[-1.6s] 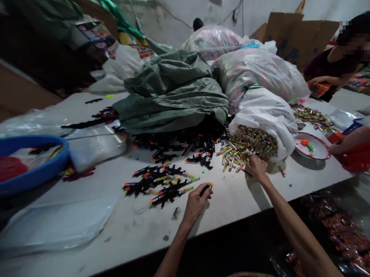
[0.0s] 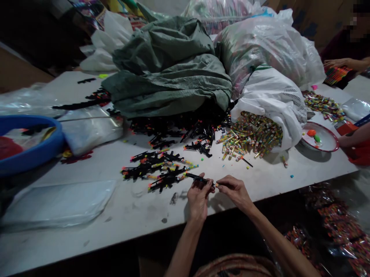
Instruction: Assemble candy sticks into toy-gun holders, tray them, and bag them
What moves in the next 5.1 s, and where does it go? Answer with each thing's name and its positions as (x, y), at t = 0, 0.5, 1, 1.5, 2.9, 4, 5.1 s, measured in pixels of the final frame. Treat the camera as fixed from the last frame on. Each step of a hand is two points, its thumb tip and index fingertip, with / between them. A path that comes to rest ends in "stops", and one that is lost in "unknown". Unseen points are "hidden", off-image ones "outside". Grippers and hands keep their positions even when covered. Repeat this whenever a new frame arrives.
black toy gun with orange tip: (200, 181) (192, 184) (142, 181) hidden hidden hidden hidden
black toy gun with orange tip: (198, 148) (198, 148) (198, 148) hidden (207, 189) hidden hidden
black toy gun with orange tip: hidden hidden hidden hidden hidden (197, 153) (207, 191)
colorful candy stick: (218, 185) (209, 190) hidden hidden hidden hidden hidden
colorful candy stick: hidden hidden hidden (233, 149) (222, 183) hidden hidden
colorful candy stick: hidden hidden hidden hidden hidden (224, 155) (221, 189)
left hand: (213, 182)/(203, 174) (206, 185)/(198, 177) (161, 181)/(156, 178) unknown
right hand: (219, 187)/(216, 184) (211, 192)/(204, 191) (234, 154)/(229, 154) (231, 151)/(230, 151) (222, 184)/(219, 188) (225, 160)/(224, 158) (222, 192)/(219, 194)

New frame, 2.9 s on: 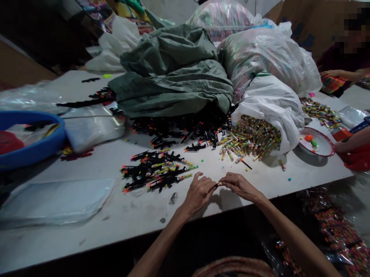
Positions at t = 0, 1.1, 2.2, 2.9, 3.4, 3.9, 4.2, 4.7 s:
black toy gun with orange tip: hidden (197, 154) (207, 191) (206, 193) (204, 197) hidden hidden hidden
black toy gun with orange tip: hidden hidden hidden hidden hidden hidden (213, 138) (213, 152)
colorful candy stick: hidden (224, 157) (221, 190) (220, 190) (217, 195) hidden hidden hidden
left hand: (216, 187)/(216, 189) (203, 154)/(204, 151) (216, 194)/(217, 198) (214, 195)/(212, 201) (212, 196)/(212, 199) (198, 151)/(204, 149) (213, 138)/(219, 138) (215, 157)/(216, 153)
right hand: (222, 184)/(218, 188) (225, 162)/(224, 160) (222, 193)/(218, 195) (221, 192)/(215, 193) (220, 198)/(213, 197) (231, 155)/(229, 151) (229, 155)/(227, 151) (228, 161)/(227, 160)

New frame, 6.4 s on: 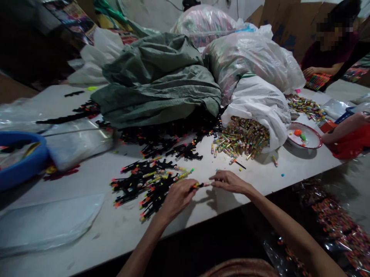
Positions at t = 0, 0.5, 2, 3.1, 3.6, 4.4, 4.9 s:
black toy gun with orange tip: hidden hidden hidden (194, 157) (203, 175) (198, 189) (185, 188)
colorful candy stick: hidden (222, 150) (205, 184) hidden hidden hidden hidden
colorful candy stick: hidden hidden hidden (217, 154) (215, 170) (209, 184) (197, 184)
left hand: (194, 188)/(197, 186) (185, 166)/(187, 168) (200, 186)/(199, 185) (204, 157)/(203, 160) (211, 176)/(213, 177) (203, 187)/(206, 188) (193, 190)/(194, 192)
right hand: (214, 180)/(212, 177) (224, 155)/(223, 155) (207, 185)/(203, 184) (217, 157)/(216, 155) (218, 167)/(219, 167) (211, 184)/(208, 186) (198, 187)/(196, 190)

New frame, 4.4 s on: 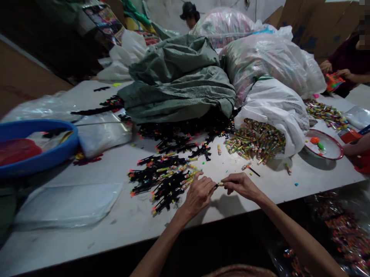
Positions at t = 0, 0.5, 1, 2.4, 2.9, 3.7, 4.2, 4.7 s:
black toy gun with orange tip: (209, 188) (197, 186) (173, 178) hidden hidden hidden hidden hidden
black toy gun with orange tip: (201, 152) (201, 152) (201, 152) (202, 177) (175, 179) hidden hidden hidden
black toy gun with orange tip: hidden hidden hidden (207, 149) (207, 149) (214, 155) (208, 175) (207, 176)
colorful candy stick: (221, 184) (209, 182) (193, 176) hidden hidden hidden hidden hidden
colorful candy stick: hidden hidden hidden (223, 177) (196, 181) hidden hidden hidden
colorful candy stick: hidden hidden hidden hidden hidden (228, 163) (229, 177) (227, 181)
left hand: (214, 187)/(217, 187) (205, 188)/(205, 191) (189, 172)/(189, 173) (216, 178)/(209, 173) (188, 175)/(183, 172) (218, 158)/(215, 158) (219, 177)/(213, 173) (218, 179)/(213, 175)
right hand: (223, 185)/(219, 186) (210, 186)/(207, 188) (215, 159)/(216, 157) (224, 177)/(222, 173) (231, 163)/(231, 157) (227, 166)/(226, 165) (230, 178)/(225, 178) (226, 182)/(221, 186)

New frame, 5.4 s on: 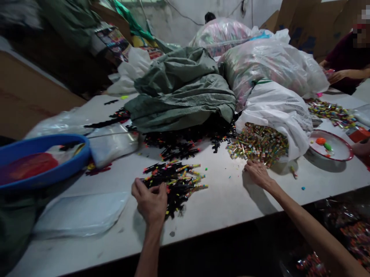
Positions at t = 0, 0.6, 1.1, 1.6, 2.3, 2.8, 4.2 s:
black toy gun with orange tip: hidden (199, 154) (213, 173) (211, 178) hidden hidden hidden
colorful candy stick: hidden (231, 170) (232, 183) (228, 188) hidden hidden hidden
colorful candy stick: hidden hidden hidden hidden hidden (240, 142) (236, 185)
right hand: (248, 169)/(246, 172) (234, 172)/(233, 172) (232, 186)/(228, 186) (228, 191)/(224, 188) (207, 183)/(204, 175) (238, 147)/(237, 146) (233, 184)/(236, 179)

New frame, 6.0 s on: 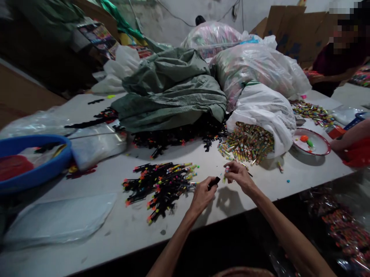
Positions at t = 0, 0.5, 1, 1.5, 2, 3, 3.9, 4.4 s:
black toy gun with orange tip: (212, 183) (209, 191) (210, 193) (210, 197) (181, 171) hidden hidden hidden
black toy gun with orange tip: hidden hidden hidden hidden hidden (206, 165) (205, 178) (166, 179)
colorful candy stick: (226, 172) (221, 186) (221, 190) (219, 198) hidden hidden hidden hidden
colorful candy stick: hidden hidden hidden hidden hidden (227, 156) (229, 181) (225, 178)
left hand: (217, 185)/(219, 183) (217, 190)/(217, 192) (218, 194)/(217, 198) (218, 201)/(214, 210) (195, 169)/(195, 164) (213, 166)/(209, 163) (215, 181)/(207, 175) (176, 177)/(164, 174)
right hand: (226, 175)/(224, 167) (222, 187)/(220, 188) (221, 191)/(218, 191) (220, 200)/(218, 201) (223, 155)/(222, 149) (223, 159)/(223, 160) (225, 186)/(223, 185) (220, 182)/(218, 179)

